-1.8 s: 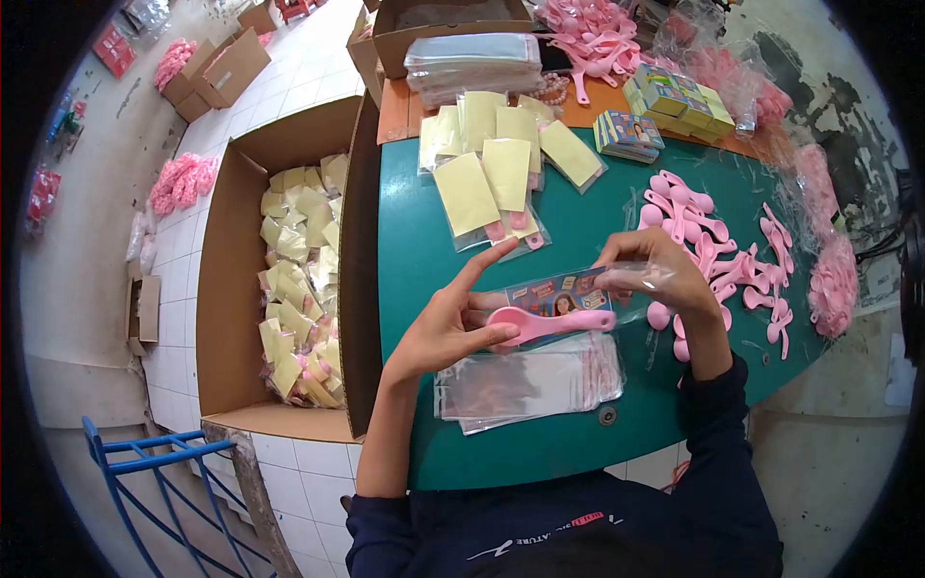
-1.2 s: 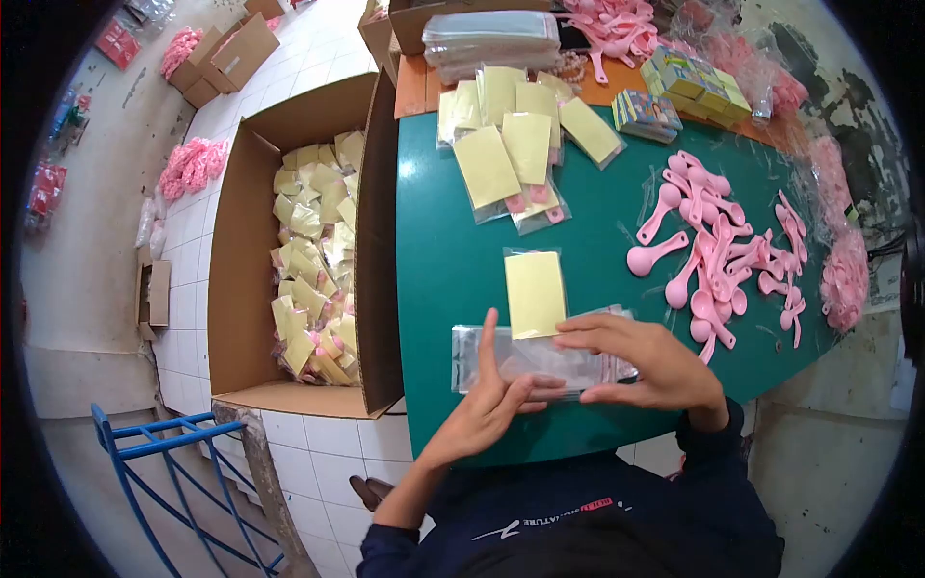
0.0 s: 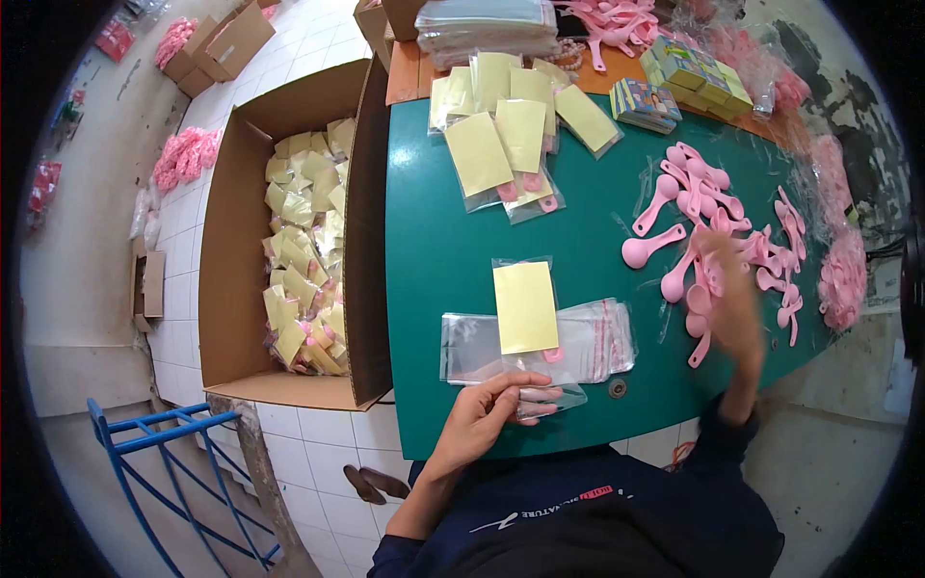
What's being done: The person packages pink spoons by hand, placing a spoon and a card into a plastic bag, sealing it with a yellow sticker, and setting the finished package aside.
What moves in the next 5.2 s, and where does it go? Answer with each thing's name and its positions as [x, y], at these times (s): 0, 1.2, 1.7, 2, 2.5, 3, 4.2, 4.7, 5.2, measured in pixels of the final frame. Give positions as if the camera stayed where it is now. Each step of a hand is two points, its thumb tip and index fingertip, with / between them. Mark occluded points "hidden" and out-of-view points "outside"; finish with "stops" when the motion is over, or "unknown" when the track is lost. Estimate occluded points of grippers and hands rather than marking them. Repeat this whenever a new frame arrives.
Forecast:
clear bag with card and pink spoon: [528, 321] [535, 339] [533, 341] [533, 342] [515, 146] stops
pink plastic spoon: [652, 246] [652, 246] [652, 246] [652, 246] [652, 246] [652, 246] [647, 280] [611, 208] [615, 233]
clear plastic bag: hidden hidden hidden hidden [540, 352] [540, 352] [572, 256] [545, 272] [556, 273]
left hand: [518, 387]/[544, 377] [525, 386]/[507, 368] [519, 385]/[501, 369] [516, 386]/[508, 350] [484, 388]/[468, 300] [532, 374]/[502, 321] [550, 258]/[543, 239] [558, 251]/[550, 217] [566, 260]/[562, 219]
right hand: [707, 293]/[706, 252] [569, 373]/[575, 368] [567, 376]/[566, 341] [568, 375]/[566, 338] [637, 287]/[639, 224] [674, 281]/[670, 257] [697, 277]/[690, 269] [664, 186]/[655, 185] [659, 201]/[652, 201]

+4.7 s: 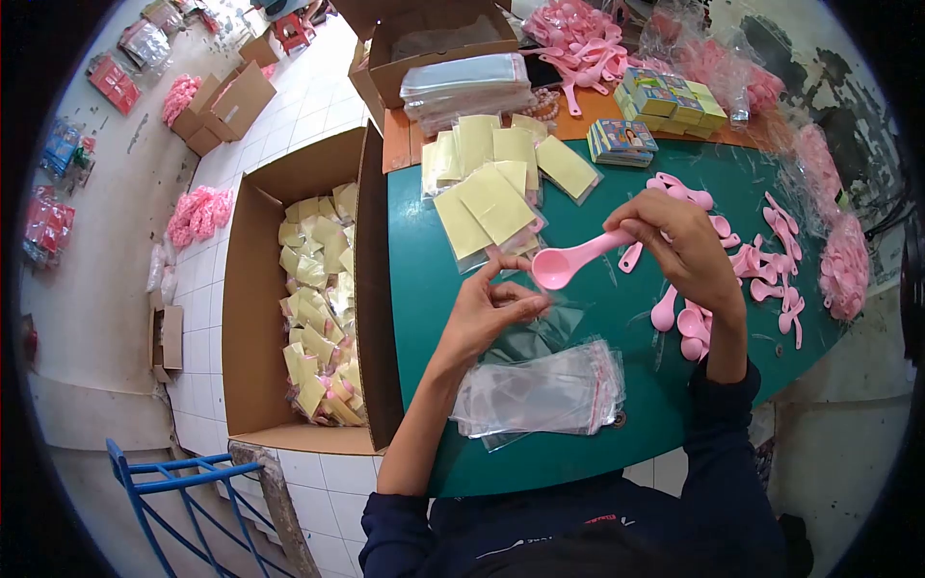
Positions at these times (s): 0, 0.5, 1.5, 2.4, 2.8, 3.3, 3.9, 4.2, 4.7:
pink plastic spoon: [581, 256] [589, 277] [517, 336] [518, 347] [514, 344] [546, 356] [535, 349] [539, 356] [555, 344]
clear plastic bag: [529, 321] [538, 321] [522, 303] [533, 311] [532, 318] [559, 339] [555, 327] [554, 336] [557, 327]
printed card with yellow back: hidden hidden [626, 126] [623, 132] [609, 246] [578, 322] [565, 317] [557, 333] [557, 316]
left hand: [541, 299]/[533, 269] [548, 307]/[545, 269] [511, 271]/[544, 281] [513, 272]/[543, 279] [532, 276]/[557, 287] [562, 313]/[572, 305] [545, 307]/[560, 293] [556, 316]/[561, 286] [550, 335]/[549, 281]
right hand: [626, 229]/[618, 228] [624, 243]/[619, 243] [565, 321]/[536, 300] [642, 124]/[646, 124] [635, 230]/[632, 216] [600, 319]/[598, 303] [597, 291]/[592, 291] [576, 325]/[577, 312] [589, 310]/[584, 303]

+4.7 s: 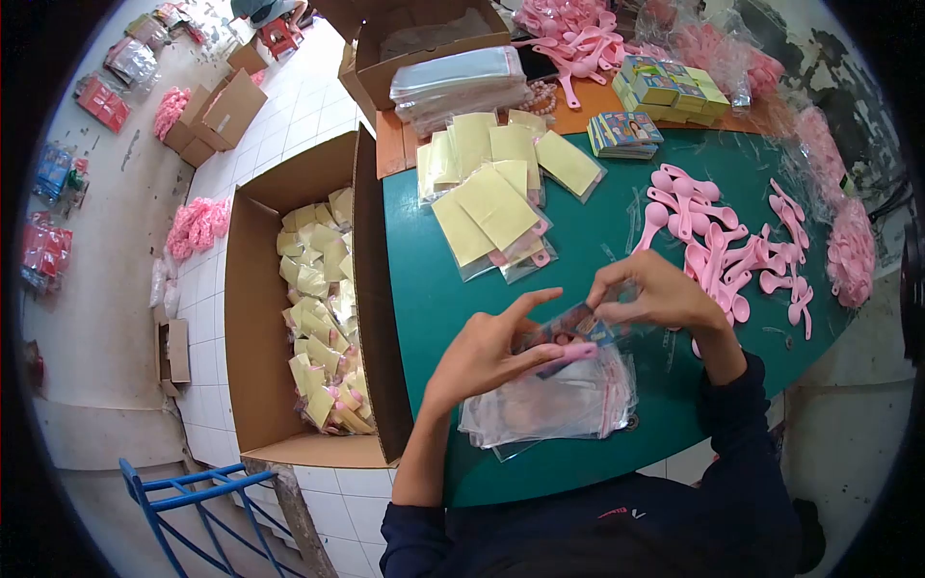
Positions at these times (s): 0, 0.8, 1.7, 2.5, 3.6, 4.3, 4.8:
pink plastic spoon: [565, 354] [564, 334] hidden hidden hidden hidden hidden
clear plastic bag: [567, 340] [571, 316] [540, 356] [541, 360] [541, 368] [546, 366] [548, 385]
printed card with yellow back: [567, 329] [558, 312] [537, 346] [538, 350] [539, 359] [539, 344] [545, 371]
left hand: [560, 346]/[556, 289] [544, 347]/[546, 290] [538, 422]/[510, 368] [534, 441]/[515, 390] [537, 424]/[525, 373] [527, 415]/[546, 410] [540, 439]/[533, 419]
right hand: [600, 318]/[594, 311] [598, 312]/[609, 299] [563, 440]/[556, 411] [549, 448]/[555, 430] [555, 451]/[560, 436] [671, 343]/[677, 300] [585, 421]/[585, 408]

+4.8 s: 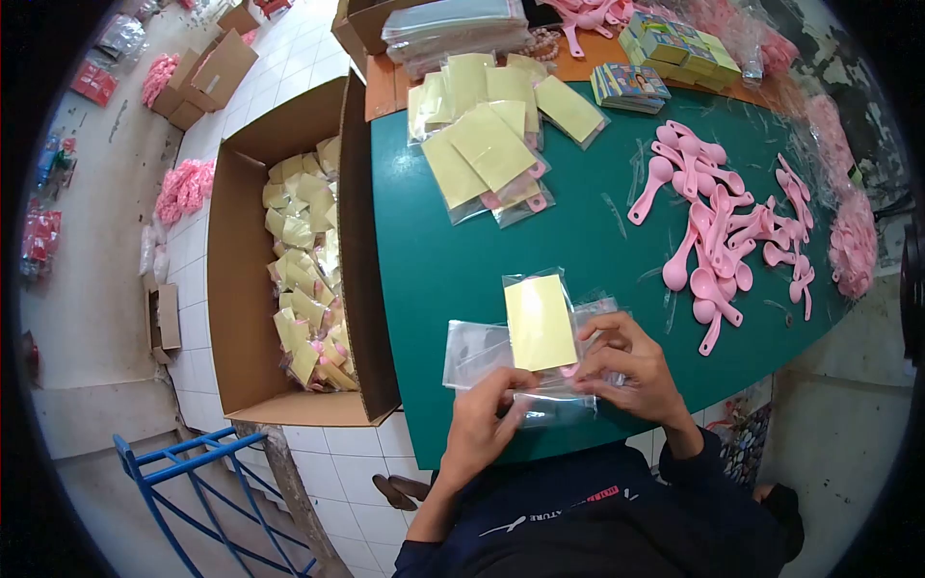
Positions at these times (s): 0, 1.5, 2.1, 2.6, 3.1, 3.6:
clear plastic bag: [542, 338] [489, 115] stops
printed card with yellow back: [539, 322] [489, 110] stops
pink plastic spoon: [650, 189] [650, 189] [670, 210] [667, 227] [672, 270] [612, 323]
clear plastic bag: hidden [545, 360] [565, 353] [546, 315] [564, 334] [554, 340]
left hand: [531, 398]/[524, 376] [519, 265]/[499, 221] [560, 321]/[556, 307] [549, 314]/[540, 287] [563, 322]/[562, 289] [566, 318]/[567, 285]
right hand: [581, 380]/[582, 366] [640, 196]/[626, 174] [677, 238]/[664, 227] [668, 235]/[663, 216] [689, 246]/[692, 209] [637, 277]/[624, 227]

